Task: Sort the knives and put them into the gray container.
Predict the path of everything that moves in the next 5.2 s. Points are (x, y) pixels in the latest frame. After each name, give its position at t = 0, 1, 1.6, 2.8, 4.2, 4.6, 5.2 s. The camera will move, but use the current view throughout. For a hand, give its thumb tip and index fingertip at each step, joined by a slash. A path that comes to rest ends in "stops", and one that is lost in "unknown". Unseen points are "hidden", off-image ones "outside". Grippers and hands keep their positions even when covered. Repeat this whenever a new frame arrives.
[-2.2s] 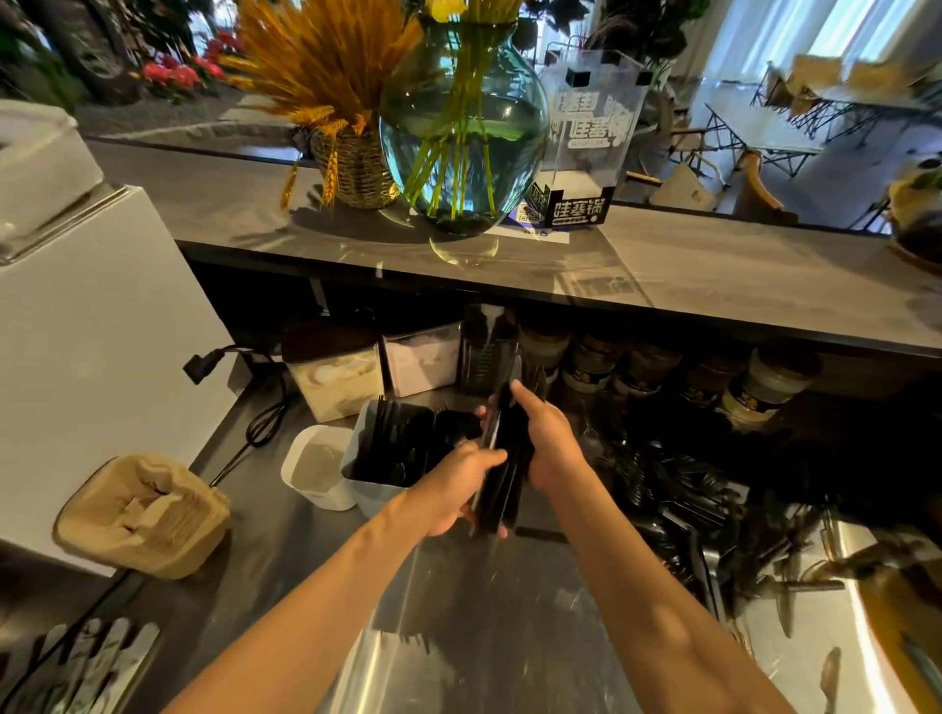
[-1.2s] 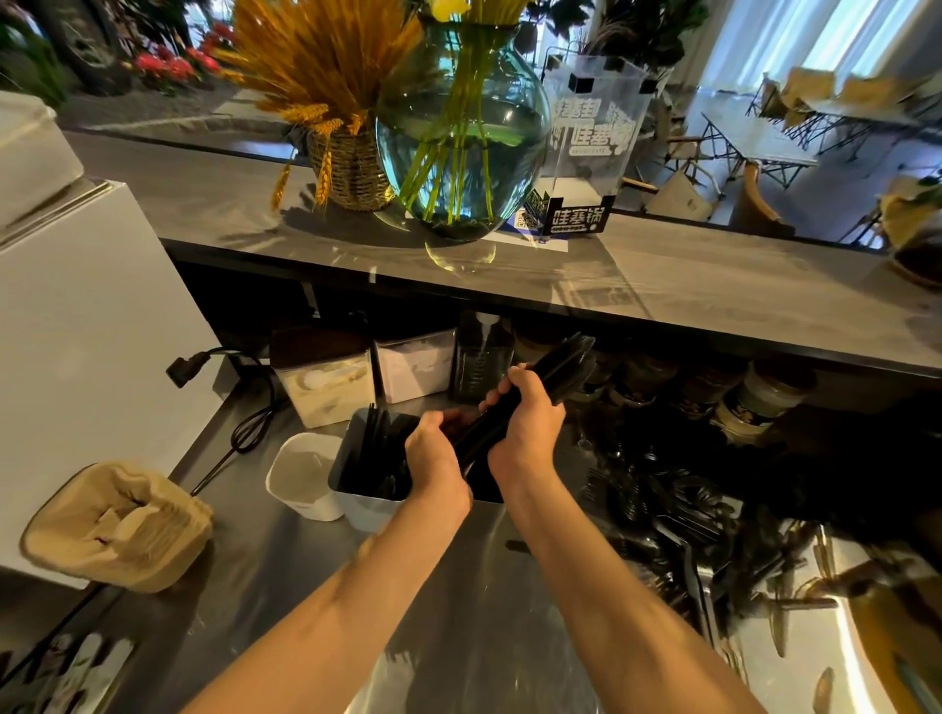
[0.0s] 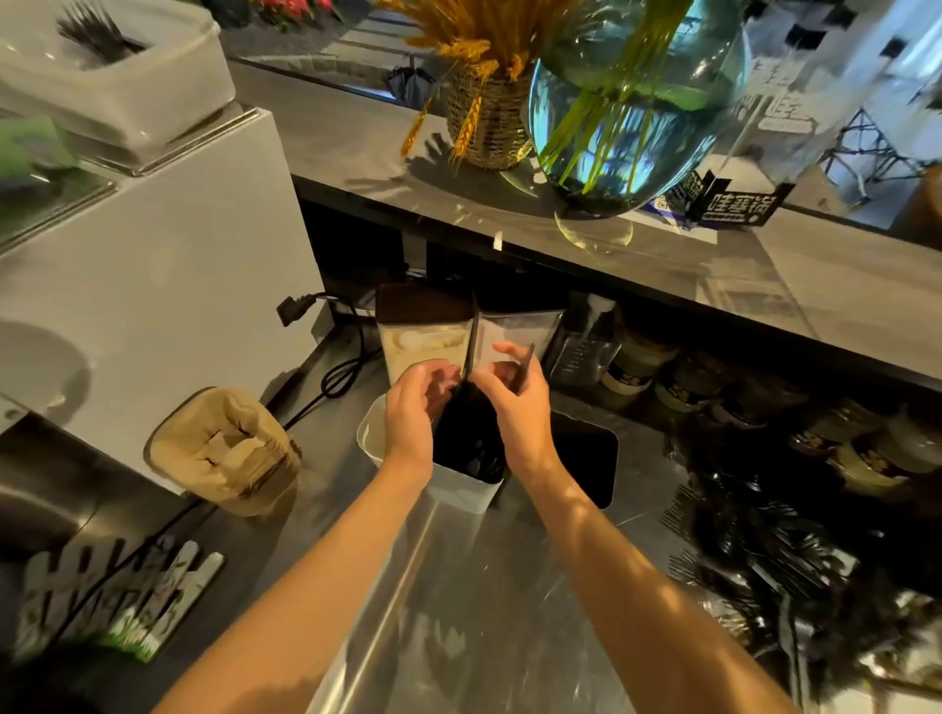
bundle of black knives: (471, 423) (499, 437) hidden hidden hidden hidden hidden
bundle of mixed black knives and forks: hidden hidden hidden (801, 641) (897, 676) (915, 672) (926, 662)
left hand: (429, 369)/(452, 364) (479, 386)/(502, 374) (812, 526)/(815, 522) (788, 602)/(783, 589) (922, 696)/(859, 670) (822, 644)/(832, 694) (852, 633)/(850, 608)
right hand: (477, 369)/(487, 354) (598, 391)/(565, 373) (889, 557)/(848, 533) (824, 617)/(803, 630) (940, 616)/(923, 626) outside outside

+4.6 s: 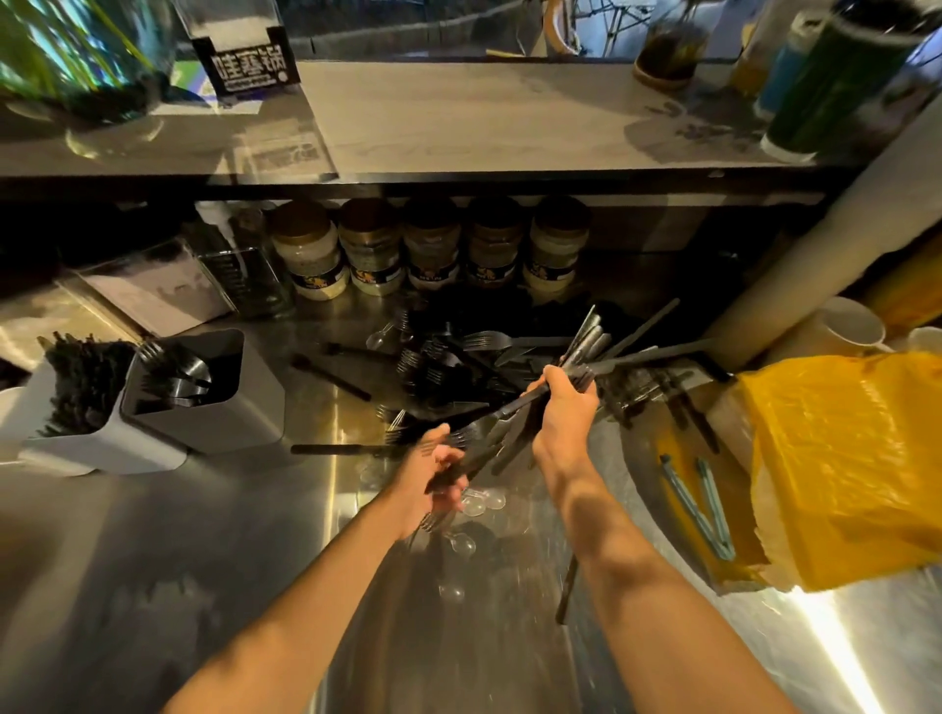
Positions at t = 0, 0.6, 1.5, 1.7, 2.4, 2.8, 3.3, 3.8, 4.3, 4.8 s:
bundle of mixed black knives and forks: (518, 417) (517, 405) (541, 398) (543, 391) (505, 389) (498, 409) (510, 425) (549, 364) (556, 354) (449, 440)
left hand: (448, 430)/(470, 464) (460, 410)/(458, 391) (523, 411)/(526, 427) (496, 398)/(503, 433) (458, 245)/(460, 241) (471, 293)/(471, 271) (472, 302)/(492, 319) (476, 363)/(512, 391) (468, 382)/(512, 393) (441, 355)/(453, 373)
right hand: (540, 378)/(560, 370) (541, 359)/(558, 360) (551, 352)/(564, 339) (543, 355)/(555, 348) (484, 412)/(477, 398) (479, 433)/(471, 422) (469, 423)/(470, 421) (546, 310)/(549, 315) (523, 335)/(530, 333) (401, 445)/(410, 448)

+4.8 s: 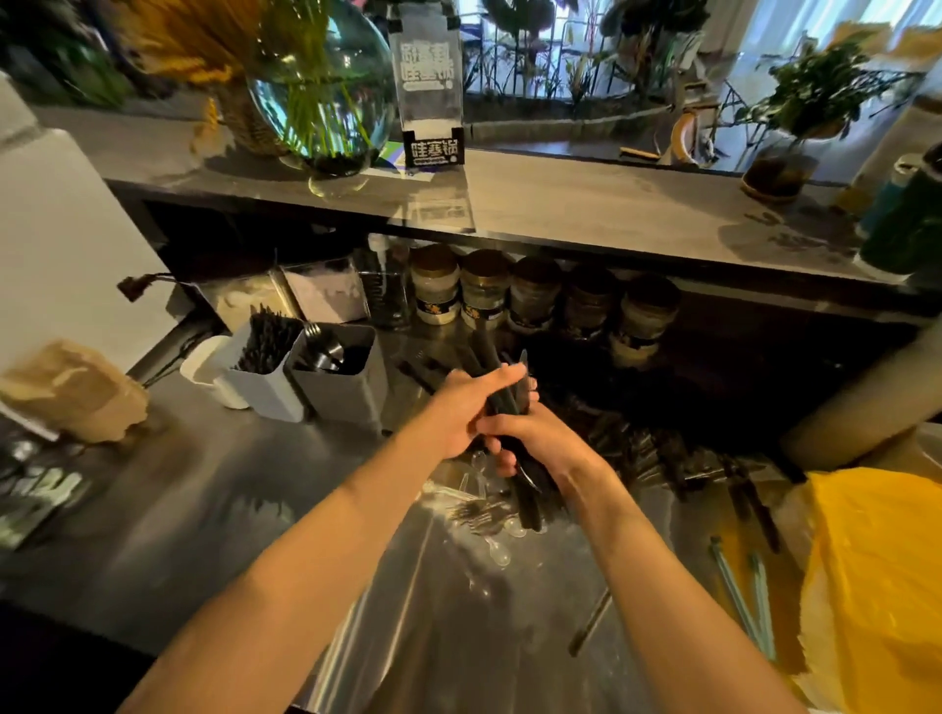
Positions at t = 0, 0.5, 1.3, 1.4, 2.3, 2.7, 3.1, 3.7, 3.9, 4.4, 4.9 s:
bundle of mixed black knives and forks: (511, 434) (396, 418) (243, 344) (243, 350) (260, 337) (265, 330) (264, 327) (200, 286) (197, 298) (212, 316) (251, 312)
single black knife: hidden hidden hidden hidden (322, 335) (347, 341) (353, 334) (287, 338) (294, 344) (364, 287) (362, 291)
single dark fork: hidden hidden hidden hidden hidden (301, 340) (315, 316) hidden hidden hidden hidden
left hand: (521, 368)/(526, 386) (396, 356)/(405, 360) (261, 323)/(268, 325) (263, 327)/(271, 327) (282, 328)/(292, 329) (289, 319)/(296, 323) (275, 291)/(286, 312) (223, 269)/(212, 252) (211, 277)/(217, 269) (211, 293)/(226, 298) (264, 292)/(274, 291)
right hand: (474, 428)/(481, 430) (363, 421)/(364, 434) (264, 341)/(267, 374) (297, 305)/(286, 336) (290, 305)/(293, 300) (325, 298)/(326, 295) (334, 284)/(336, 273) (240, 311)/(251, 322) (255, 325)/(258, 331) (337, 261)/(342, 262) (340, 269)/(345, 264)

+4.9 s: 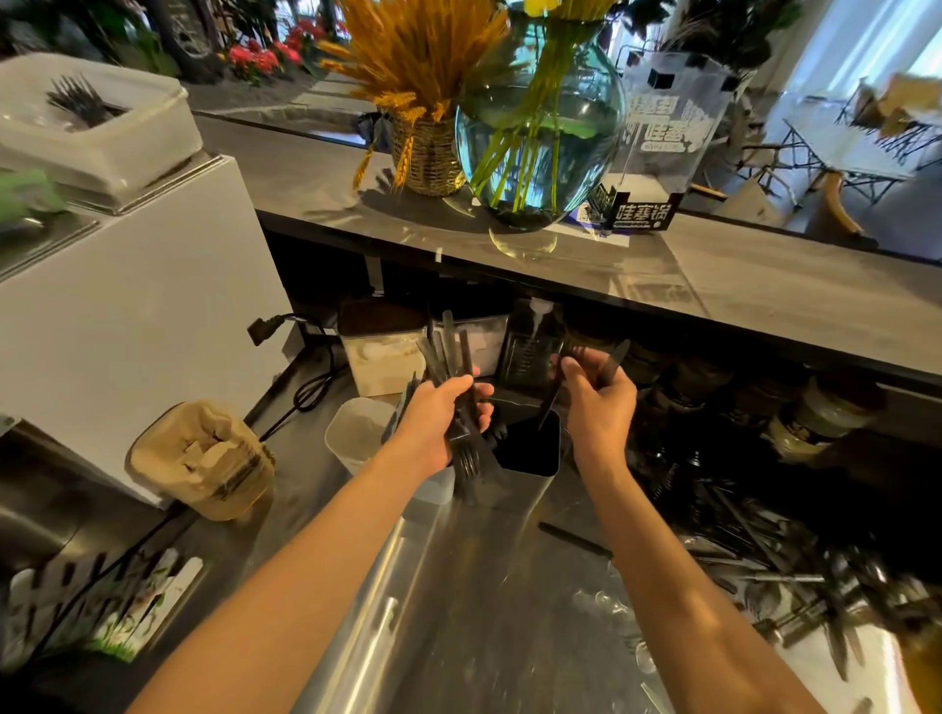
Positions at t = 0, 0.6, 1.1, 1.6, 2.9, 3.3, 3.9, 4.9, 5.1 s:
bundle of mixed black knives and forks: (456, 405) (475, 423) (482, 434) (474, 437) (453, 428) (488, 401) (459, 379) (477, 405) (485, 412)
single black knife: (598, 395) (557, 402) (552, 419) (554, 361) (654, 356) (581, 387) hidden (564, 399) (557, 391)
single shiny fork: hidden hidden hidden hidden (589, 358) (525, 398) hidden hidden hidden
left hand: (473, 381)/(483, 381) (499, 399)/(525, 404) (521, 406)/(526, 417) (521, 434)/(513, 438) (490, 417)/(486, 432) (521, 392)/(531, 400) (485, 356)/(486, 339) (514, 381)/(521, 384) (528, 399)/(532, 404)
right hand: (571, 365)/(572, 357) (527, 358)/(516, 376) (508, 359)/(502, 384) (506, 365)/(509, 365) (646, 319)/(632, 324) (561, 346)/(555, 358) (504, 392)/(504, 400) (535, 342)/(524, 355) (514, 350)/(509, 371)

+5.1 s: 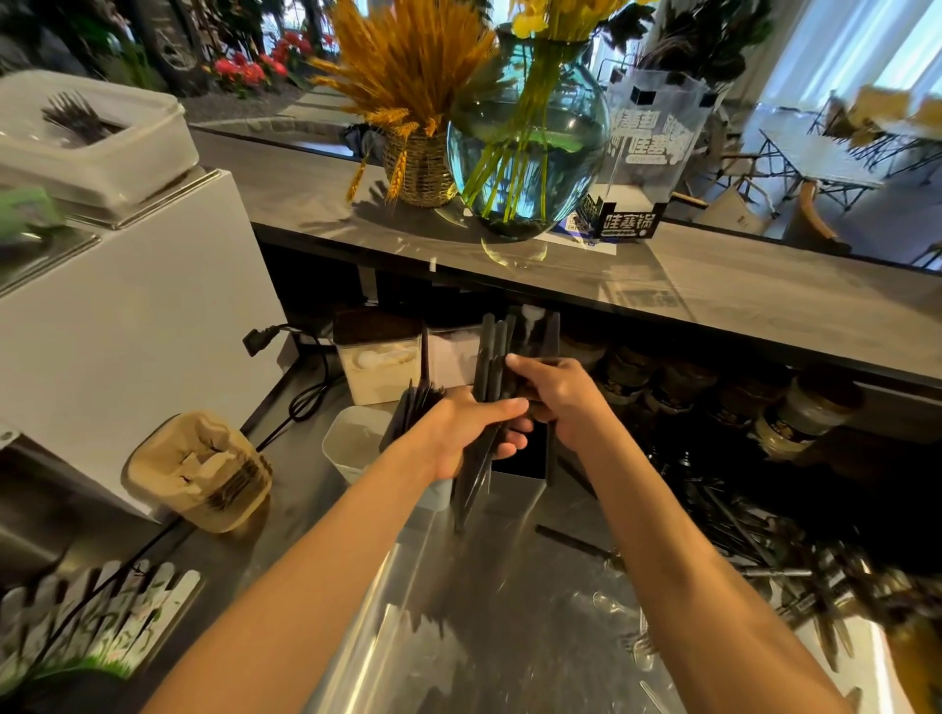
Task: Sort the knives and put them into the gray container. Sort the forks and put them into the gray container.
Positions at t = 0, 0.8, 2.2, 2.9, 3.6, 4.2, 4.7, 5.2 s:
bundle of mixed black knives and forks: (483, 417) (486, 424) (552, 402) (549, 409) (486, 361) (409, 412) (432, 420) hidden
left hand: (524, 403)/(527, 408) (513, 410)/(517, 399) (506, 392)/(519, 407) (479, 381)/(505, 382) (376, 371)/(399, 369) (373, 362)/(400, 358) (509, 389)/(534, 391) (703, 510)/(723, 531)
right hand: (509, 356)/(505, 376) (554, 344)/(534, 355) (588, 333)/(588, 346) (599, 353)/(593, 375) (476, 329)/(483, 344) (423, 361)/(405, 364) (591, 392)/(572, 378) (821, 537)/(807, 531)

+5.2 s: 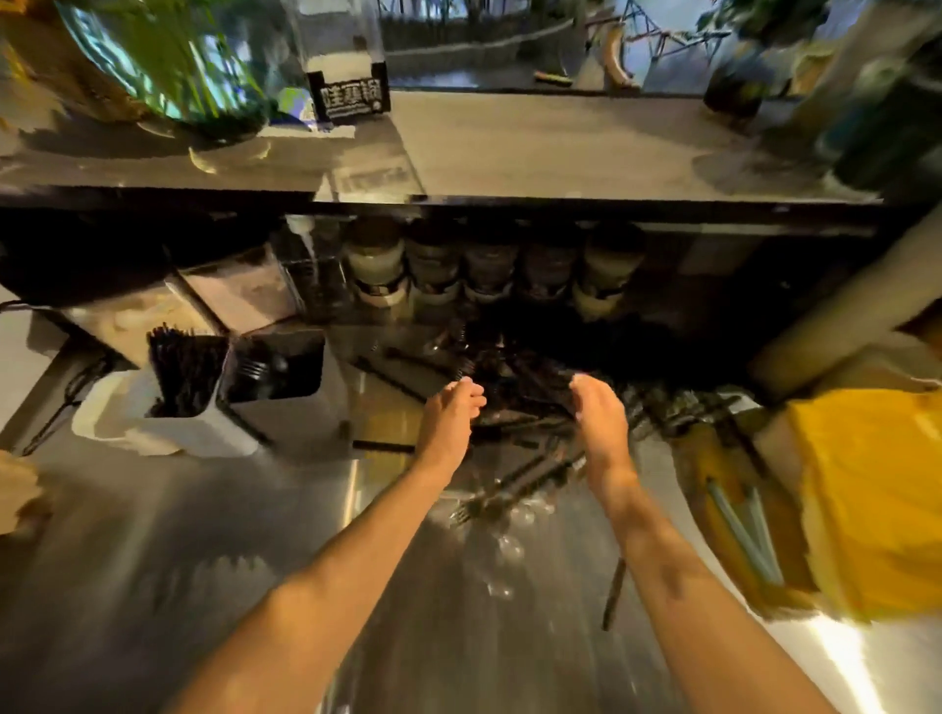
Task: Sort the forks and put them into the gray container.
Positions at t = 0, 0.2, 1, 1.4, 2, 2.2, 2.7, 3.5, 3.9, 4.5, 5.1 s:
bunch of black forks: hidden hidden (509, 369) (507, 396) (494, 402) (490, 406) (480, 399) (487, 346) (483, 384) stops
left hand: (467, 382)/(489, 396) (486, 392)/(495, 406) (480, 381)/(502, 403) (481, 390)/(491, 412) (462, 396)/(472, 414) (462, 399)/(469, 417) (443, 416)/(453, 425) (447, 367)/(471, 366) (441, 362)/(450, 371) (433, 343)/(441, 349) (444, 356)/(441, 366)
right hand: (570, 378)/(562, 375) (579, 380)/(581, 378) (520, 351)/(523, 336) (518, 385)/(522, 375) (490, 421)/(516, 372) (481, 445)/(516, 371) (485, 419)/(511, 398) (495, 378)/(496, 371) (480, 419)/(483, 416) (460, 398)/(455, 400) (459, 411)/(453, 403)

